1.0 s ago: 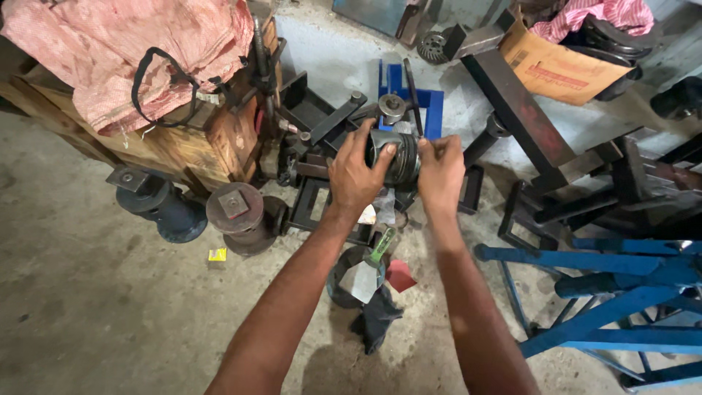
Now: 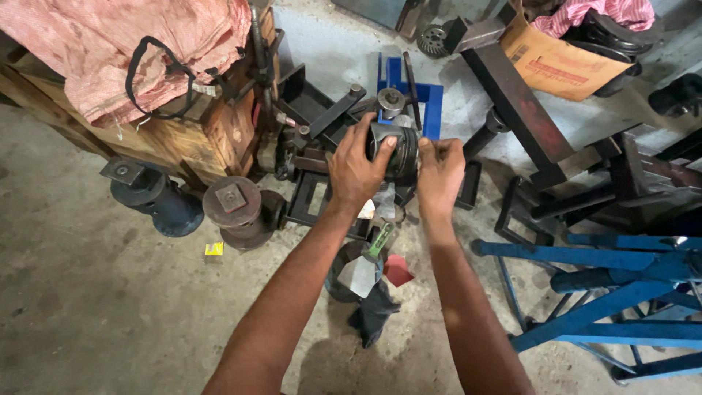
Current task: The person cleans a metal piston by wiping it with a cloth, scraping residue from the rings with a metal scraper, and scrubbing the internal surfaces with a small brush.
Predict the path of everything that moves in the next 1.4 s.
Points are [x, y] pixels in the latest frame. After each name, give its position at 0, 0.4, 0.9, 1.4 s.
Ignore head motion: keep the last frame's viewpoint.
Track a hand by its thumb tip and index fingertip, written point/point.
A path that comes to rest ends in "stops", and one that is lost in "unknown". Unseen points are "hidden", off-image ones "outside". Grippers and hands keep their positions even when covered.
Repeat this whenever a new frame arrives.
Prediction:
right hand: [425, 142]/[432, 152] [424, 135]/[431, 144] [423, 130]/[431, 140] [422, 127]/[427, 135]

